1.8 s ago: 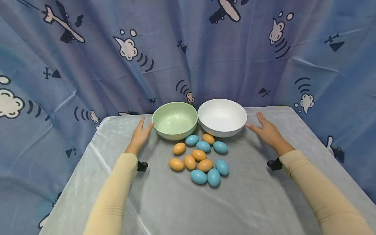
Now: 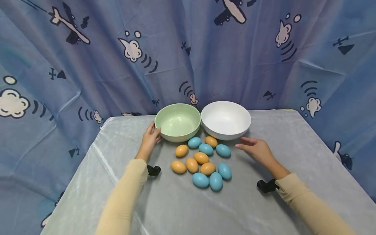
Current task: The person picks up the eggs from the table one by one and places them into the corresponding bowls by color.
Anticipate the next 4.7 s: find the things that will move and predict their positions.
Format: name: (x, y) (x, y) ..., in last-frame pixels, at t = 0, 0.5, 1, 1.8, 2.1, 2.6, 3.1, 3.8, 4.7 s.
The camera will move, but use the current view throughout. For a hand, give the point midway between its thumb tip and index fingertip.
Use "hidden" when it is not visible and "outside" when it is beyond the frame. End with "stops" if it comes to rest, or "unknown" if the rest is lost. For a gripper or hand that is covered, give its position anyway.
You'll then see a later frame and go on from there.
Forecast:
blue egg: (223, 151) (223, 151) (223, 151) (223, 151) (223, 150) (223, 150) (223, 151) (223, 149) (223, 133)
right hand: (245, 141) (239, 143) (235, 144) (229, 146) (228, 148) (228, 148) (229, 148) (229, 146) (230, 131)

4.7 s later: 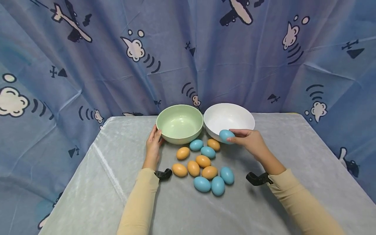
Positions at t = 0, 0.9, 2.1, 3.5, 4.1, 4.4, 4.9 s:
blue egg: (227, 136) (225, 124) (219, 126) (218, 130) (218, 132) (221, 128) (221, 128)
right hand: (234, 134) (231, 122) (225, 124) (223, 128) (224, 128) (225, 125) (227, 123)

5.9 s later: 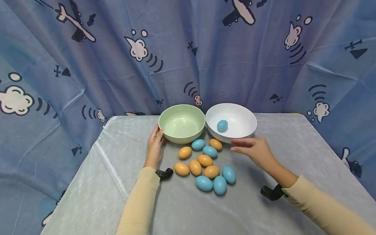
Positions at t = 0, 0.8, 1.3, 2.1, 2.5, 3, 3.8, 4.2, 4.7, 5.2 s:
blue egg: (229, 175) (229, 175) (229, 175) (229, 175) (229, 175) (229, 175) (230, 167) (231, 155) (231, 145) (234, 129)
right hand: (237, 145) (240, 161) (239, 165) (237, 169) (236, 172) (234, 172) (235, 164) (236, 152) (236, 142) (240, 126)

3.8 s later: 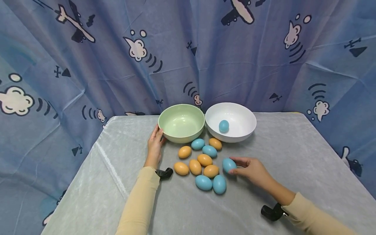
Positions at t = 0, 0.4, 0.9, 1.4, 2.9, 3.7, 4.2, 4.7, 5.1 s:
blue egg: (230, 166) (230, 154) (230, 144) (233, 128) (233, 120) (232, 123) (231, 126) stops
right hand: (234, 163) (235, 151) (235, 141) (239, 125) (239, 117) (238, 122) (236, 125) stops

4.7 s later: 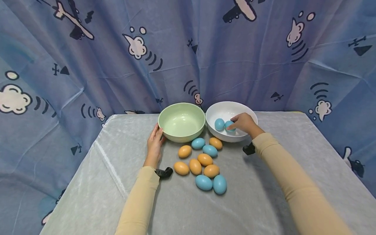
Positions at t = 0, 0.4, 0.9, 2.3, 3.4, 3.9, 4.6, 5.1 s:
right hand: (235, 125) (235, 125) (233, 121) (228, 156) (229, 174) (226, 178) (224, 181) (224, 181)

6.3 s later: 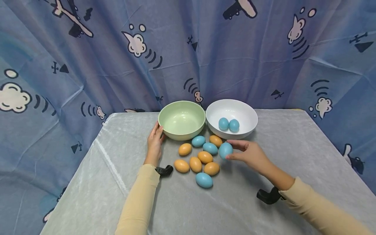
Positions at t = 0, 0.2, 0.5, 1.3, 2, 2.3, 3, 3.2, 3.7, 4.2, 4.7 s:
blue egg: (226, 151) (228, 144) (230, 137) (230, 126) (229, 126) (229, 127) (229, 128) (227, 128) (225, 128) (222, 124) (222, 124)
right hand: (231, 148) (233, 140) (235, 133) (235, 123) (234, 123) (233, 125) (233, 126) (233, 127) (233, 127) (229, 124) (226, 131)

